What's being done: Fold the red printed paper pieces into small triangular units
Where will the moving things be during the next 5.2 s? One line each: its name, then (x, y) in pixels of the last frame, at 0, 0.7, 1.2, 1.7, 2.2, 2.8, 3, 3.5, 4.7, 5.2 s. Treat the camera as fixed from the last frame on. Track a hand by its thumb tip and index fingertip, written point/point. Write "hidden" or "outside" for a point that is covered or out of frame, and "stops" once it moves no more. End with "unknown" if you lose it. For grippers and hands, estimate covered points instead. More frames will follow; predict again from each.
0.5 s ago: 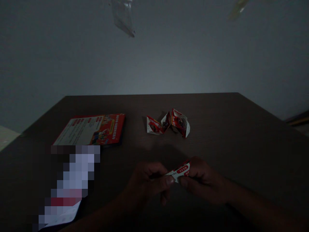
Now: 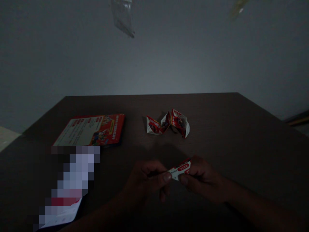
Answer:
red and white printed folded paper: (180, 170) (178, 170) (178, 170) (179, 176) (179, 179) (178, 180) (177, 173) (177, 172) (173, 174) (170, 174)
left hand: (172, 174)/(171, 183) (172, 172)/(171, 181) (174, 172)/(171, 183) (173, 175)/(170, 187) (173, 174)/(171, 192) (174, 174)/(170, 193) (171, 171)/(168, 190) (171, 170)/(170, 188) (167, 172)/(165, 173) (167, 166)/(164, 168)
right hand: (178, 185)/(184, 193) (179, 184)/(181, 196) (179, 180)/(186, 193) (181, 175)/(191, 190) (179, 174)/(189, 188) (178, 175)/(187, 187) (177, 179)/(178, 193) (175, 187)/(170, 198) (176, 183)/(171, 179) (173, 190)/(171, 183)

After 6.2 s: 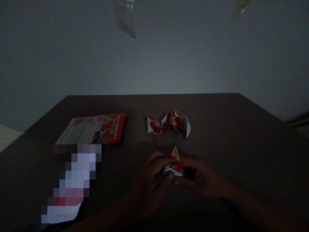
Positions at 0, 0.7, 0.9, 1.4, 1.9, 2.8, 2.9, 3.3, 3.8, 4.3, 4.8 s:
red and white printed folded paper: (174, 167) (170, 169) (170, 168) (170, 172) (170, 164) (167, 165) (167, 165) (167, 164) (167, 163) (167, 165) (167, 166)
left hand: (171, 175)/(178, 163) (166, 168)/(159, 158) (163, 164)/(160, 154) (173, 180)/(174, 169) (167, 166)/(167, 175) (171, 172)/(169, 161) (170, 172)/(169, 159) (169, 173)/(168, 158) (167, 173)/(168, 157) (168, 174)/(167, 155) (165, 174)/(167, 154)
right hand: (174, 187)/(173, 181) (177, 168)/(181, 177) (176, 168)/(179, 175) (176, 165)/(172, 167) (175, 170)/(173, 177) (175, 174)/(168, 163) (176, 173)/(168, 163) (176, 173)/(168, 161) (176, 170)/(167, 159) (177, 176)/(168, 159) (178, 170)/(170, 154)

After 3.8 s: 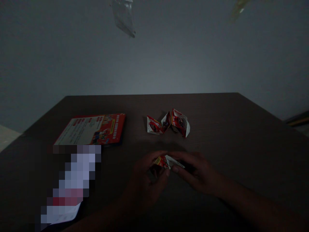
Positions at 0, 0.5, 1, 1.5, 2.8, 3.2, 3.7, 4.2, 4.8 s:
red and white printed folded paper: (167, 162) (166, 163) (166, 164) (170, 165) (174, 160) (174, 161) (173, 163) (166, 174) (182, 182)
left hand: (166, 171)/(168, 155) (167, 172)/(167, 153) (164, 172)/(166, 152) (165, 175)/(168, 153) (167, 163)/(171, 157) (169, 166)/(172, 159) (166, 174)/(169, 151) (163, 178)/(168, 154) (166, 178)/(174, 161)
right hand: (175, 169)/(166, 157) (177, 174)/(167, 157) (178, 168)/(170, 152) (179, 162)/(171, 151) (176, 169)/(171, 144) (175, 173)/(170, 152) (178, 168)/(169, 153) (174, 188)/(166, 167) (179, 178)/(177, 175)

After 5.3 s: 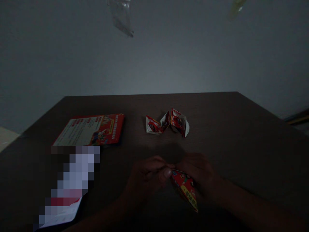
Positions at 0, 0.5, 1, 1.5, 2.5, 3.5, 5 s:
red and white printed folded paper: (184, 186) (184, 182) (184, 174) (180, 164) (177, 162) (178, 162) (169, 172)
left hand: (171, 170)/(177, 178) (171, 168)/(170, 183) (171, 176)/(175, 165) (169, 171)/(170, 167) (169, 170)/(169, 164) (173, 172)/(172, 185) (173, 176)/(173, 176)
right hand: (178, 185)/(175, 177) (177, 186)/(176, 177) (177, 176)/(179, 184) (176, 165)/(183, 163) (176, 172)/(168, 176) (175, 174)/(176, 184) (177, 166)/(170, 164)

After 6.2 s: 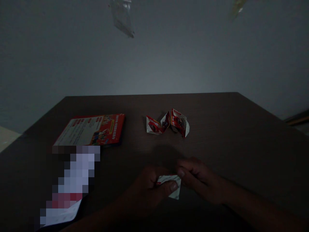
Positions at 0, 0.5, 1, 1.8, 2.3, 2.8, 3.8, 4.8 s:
red and white printed folded paper: (170, 184) (169, 184) (169, 182) (169, 187) (169, 178) (167, 177) (168, 170) (168, 169)
left hand: (177, 184)/(175, 195) (177, 183)/(170, 193) (176, 183)/(171, 190) (176, 180)/(172, 186) (176, 174)/(174, 187) (175, 177)/(172, 182) (167, 168)/(163, 176) (174, 182)/(166, 162)
right hand: (177, 174)/(188, 185) (177, 172)/(188, 184) (175, 176)/(186, 186) (175, 180)/(187, 188) (177, 173)/(185, 184) (178, 171)/(184, 183) (176, 165)/(173, 164) (177, 164)/(175, 166)

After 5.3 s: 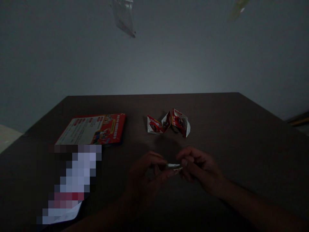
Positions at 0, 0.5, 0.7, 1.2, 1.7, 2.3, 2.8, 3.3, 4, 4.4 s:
red and white printed folded paper: (173, 168) (174, 172) (175, 174) (180, 188) (178, 187) (178, 179) (175, 168) (172, 166) (170, 167) (170, 168)
left hand: (171, 172)/(168, 167) (166, 167)/(166, 171) (168, 168)/(166, 173) (177, 180)/(173, 194) (175, 180)/(167, 197) (174, 172)/(171, 191) (172, 169)/(169, 187) (169, 166)/(167, 184) (173, 170)/(170, 188) (173, 172)/(171, 189)
right hand: (182, 161)/(177, 162) (182, 163)/(174, 161) (178, 164)/(179, 176) (179, 175)/(193, 191) (178, 175)/(188, 189) (177, 178)/(182, 192) (175, 181)/(178, 193) (173, 185)/(176, 196) (176, 186)/(179, 198) (176, 185)/(185, 196)

